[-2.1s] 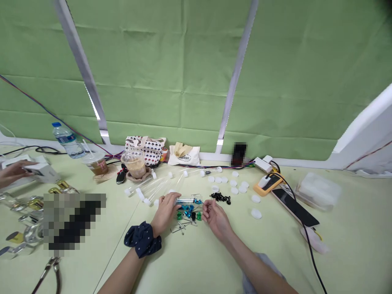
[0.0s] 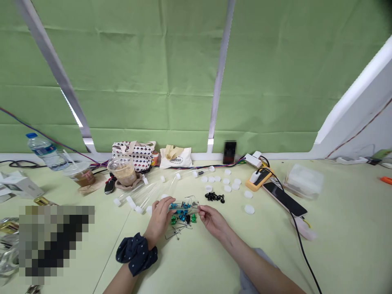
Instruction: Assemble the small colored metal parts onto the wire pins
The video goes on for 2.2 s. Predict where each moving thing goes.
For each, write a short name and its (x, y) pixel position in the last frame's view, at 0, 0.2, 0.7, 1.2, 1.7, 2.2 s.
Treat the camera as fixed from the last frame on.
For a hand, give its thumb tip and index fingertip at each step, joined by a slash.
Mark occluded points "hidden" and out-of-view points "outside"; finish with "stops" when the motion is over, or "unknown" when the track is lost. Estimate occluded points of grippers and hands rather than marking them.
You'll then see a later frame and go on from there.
right hand: (200, 207)/(199, 208) (199, 207)/(197, 208) (202, 206)/(204, 209) (202, 209)/(197, 204) (201, 214)/(201, 211) (207, 213)/(204, 215)

